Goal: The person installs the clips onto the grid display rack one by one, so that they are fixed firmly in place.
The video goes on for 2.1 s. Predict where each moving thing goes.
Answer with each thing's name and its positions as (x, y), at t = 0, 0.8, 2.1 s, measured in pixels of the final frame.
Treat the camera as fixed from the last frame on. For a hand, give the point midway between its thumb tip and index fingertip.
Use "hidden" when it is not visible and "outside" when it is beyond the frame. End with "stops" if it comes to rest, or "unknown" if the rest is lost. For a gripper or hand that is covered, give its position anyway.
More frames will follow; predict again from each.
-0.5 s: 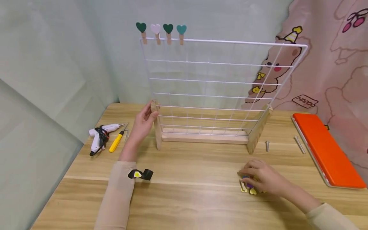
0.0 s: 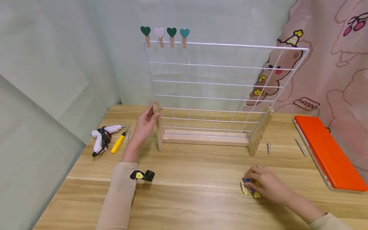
blue heart clip: (247, 181) (224, 130) (192, 35)
right hand: (238, 184) (216, 131) (187, 31)

